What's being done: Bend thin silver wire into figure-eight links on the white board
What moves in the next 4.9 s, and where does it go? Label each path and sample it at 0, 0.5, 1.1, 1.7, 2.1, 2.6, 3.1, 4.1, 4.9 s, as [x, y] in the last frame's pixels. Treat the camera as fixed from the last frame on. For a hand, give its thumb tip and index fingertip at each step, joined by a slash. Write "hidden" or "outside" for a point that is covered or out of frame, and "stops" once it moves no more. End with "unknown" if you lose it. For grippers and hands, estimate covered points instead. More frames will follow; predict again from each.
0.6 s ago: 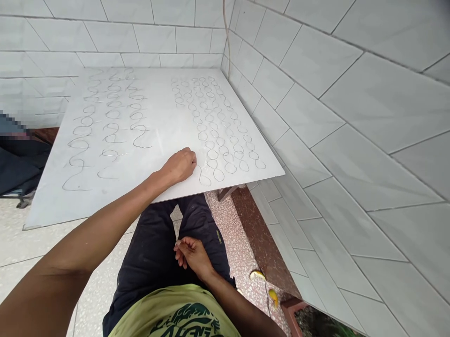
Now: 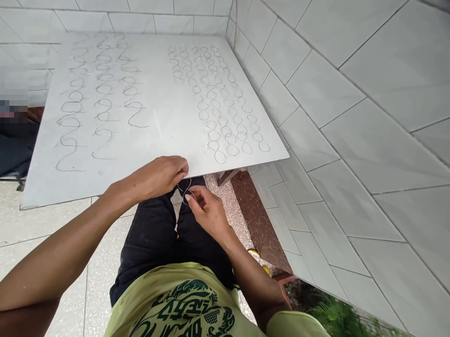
thin silver wire piece: [184, 190] [176, 191] [177, 196] [170, 195] [165, 194] stops
left hand: [184, 173]/[182, 179] [176, 200]/[177, 202] [180, 206]/[180, 205] [171, 204]/[172, 203] [168, 201]/[167, 201] [168, 201]/[168, 201] [169, 202]/[169, 202] [165, 204]/[167, 203] [164, 201]/[164, 203]
right hand: [191, 197]/[189, 193] [184, 198]/[176, 195] [191, 189]/[185, 192] [183, 203]/[179, 203] [182, 198]/[178, 197] [185, 197]/[182, 199] [183, 200]/[180, 204] [183, 197]/[178, 202] [184, 202]/[180, 203]

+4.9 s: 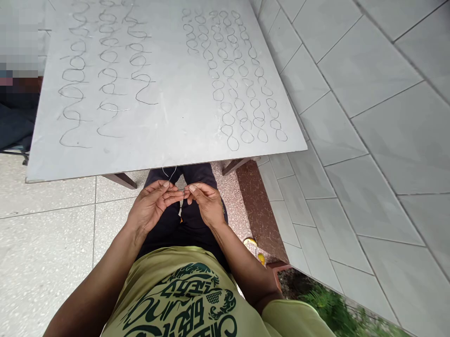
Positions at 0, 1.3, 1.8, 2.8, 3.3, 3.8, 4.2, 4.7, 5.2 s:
thin silver wire piece: [171, 179] [171, 183] [170, 183] [168, 184] [178, 194] [180, 199] [182, 206] [179, 195] [141, 119]
left hand: [171, 186]/[170, 187] [164, 178]/[168, 180] [160, 180]/[160, 184] [169, 189]/[170, 185] [181, 198]/[180, 197] [181, 205]/[179, 206] [179, 212]/[179, 215] [179, 199]/[178, 198] [141, 138]/[140, 135]
right hand: [191, 187]/[186, 189] [193, 187]/[188, 192] [197, 184]/[191, 189] [189, 189]/[182, 193] [182, 183]/[179, 173] [184, 185]/[172, 178] [188, 191]/[174, 192] [190, 179]/[184, 172] [199, 188]/[193, 197]

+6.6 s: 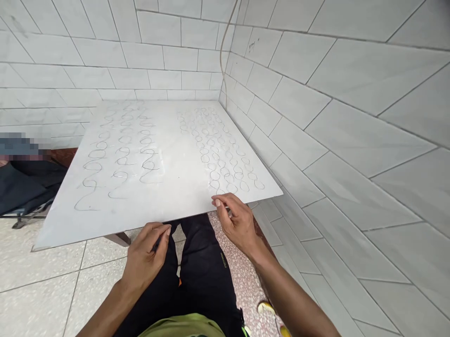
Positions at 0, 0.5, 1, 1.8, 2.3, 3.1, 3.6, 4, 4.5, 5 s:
thin silver wire piece: [185, 130] [186, 134] [180, 148] [178, 204] [175, 208] [174, 221] [171, 225] [163, 221] [159, 216] [162, 216]
left hand: [167, 235]/[173, 229] [186, 260]/[195, 258] [176, 254]/[185, 252] [178, 248]/[185, 246] [177, 226]/[179, 221] [176, 231]/[178, 229] [175, 234]/[176, 230] [167, 225]/[168, 224] [164, 223]/[164, 222] [167, 223]/[168, 222]
right hand: [219, 205]/[210, 201] [187, 143]/[187, 134] [179, 157]/[179, 152] [188, 225]/[180, 214] [189, 217]/[187, 221] [183, 227]/[180, 231] [187, 215]/[186, 223] [185, 218]/[184, 224] [184, 220]/[183, 225] [187, 216]/[184, 221]

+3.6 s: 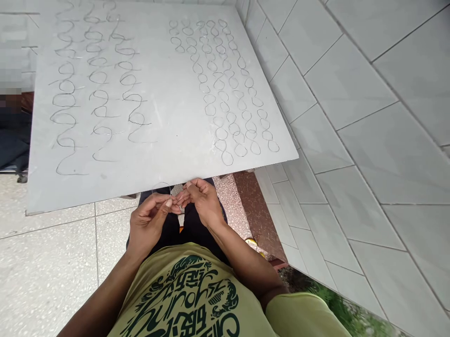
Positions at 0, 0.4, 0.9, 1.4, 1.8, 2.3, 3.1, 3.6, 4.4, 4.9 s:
thin silver wire piece: [167, 192] [158, 189] [152, 185] [154, 185] [158, 186] [166, 188] [170, 185] [172, 188] stops
left hand: [172, 203]/[174, 198] [163, 194]/[164, 192] [159, 192]/[160, 190] [163, 193]/[164, 191] [166, 196]/[168, 194] [156, 192]/[162, 187] [156, 178]/[158, 183] [154, 173]/[168, 172] [168, 171]/[173, 165] [162, 178]/[169, 165]
right hand: [185, 182]/[185, 189] [183, 186]/[183, 191] [182, 189]/[181, 192] [185, 185]/[182, 189] [188, 191]/[183, 193] [183, 197]/[181, 204] [186, 197]/[187, 205] [185, 197]/[185, 206] [187, 199]/[188, 208] [186, 199]/[190, 210]

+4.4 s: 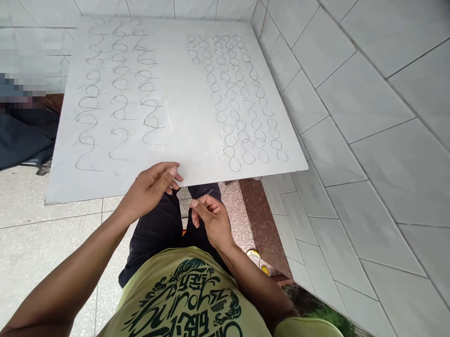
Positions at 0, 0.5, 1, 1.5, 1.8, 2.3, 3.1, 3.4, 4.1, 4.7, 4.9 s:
thin silver wire piece: [183, 187] [184, 188] [181, 183] [180, 190] [179, 189] [149, 160] [151, 154] stops
thin silver wire piece: [193, 56] [193, 56] [193, 56] [193, 56] [193, 56] [193, 56] [193, 56] [193, 56] [190, 61] [181, 110] [180, 143]
left hand: [179, 171]/[183, 167] [172, 178]/[179, 166] [181, 199]/[178, 192] [181, 200]/[183, 196] [179, 203]/[183, 197] [148, 160]/[156, 162] [184, 222]/[191, 218] [164, 211]/[169, 210] [161, 209]/[165, 206] [165, 209]/[168, 209] [176, 212]/[179, 215]
right hand: [194, 201]/[194, 210] [193, 201]/[196, 212] [194, 196]/[193, 205] [194, 199]/[188, 208] [190, 199]/[186, 209] [186, 206]/[181, 216] [213, 187]/[207, 196] [225, 108]/[220, 119] [193, 71]/[190, 75] [182, 130]/[181, 124] [183, 169]/[177, 156]

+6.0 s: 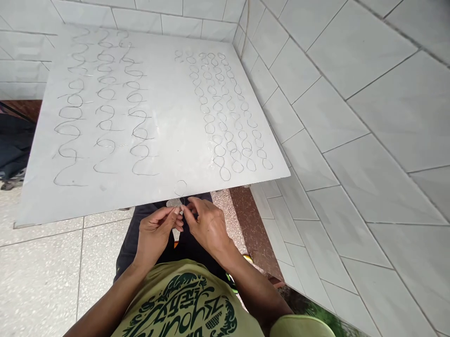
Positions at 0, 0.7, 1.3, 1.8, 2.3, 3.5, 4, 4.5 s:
thin silver wire piece: [181, 194] [172, 196] [168, 202] [160, 200] [167, 200] [167, 211] stops
left hand: [180, 211]/[183, 210] [172, 211]/[174, 206] [169, 214]/[169, 210] [166, 209]/[165, 205] [169, 215]/[170, 212] [156, 208]/[162, 209] [154, 202]/[157, 207] [152, 203]/[167, 199]
right hand: [185, 207]/[186, 201] [182, 203]/[181, 211] [186, 200]/[189, 207] [191, 199]/[191, 206] [191, 210]/[190, 211] [178, 224]/[179, 231] [182, 227]/[184, 236] [180, 223]/[181, 235]

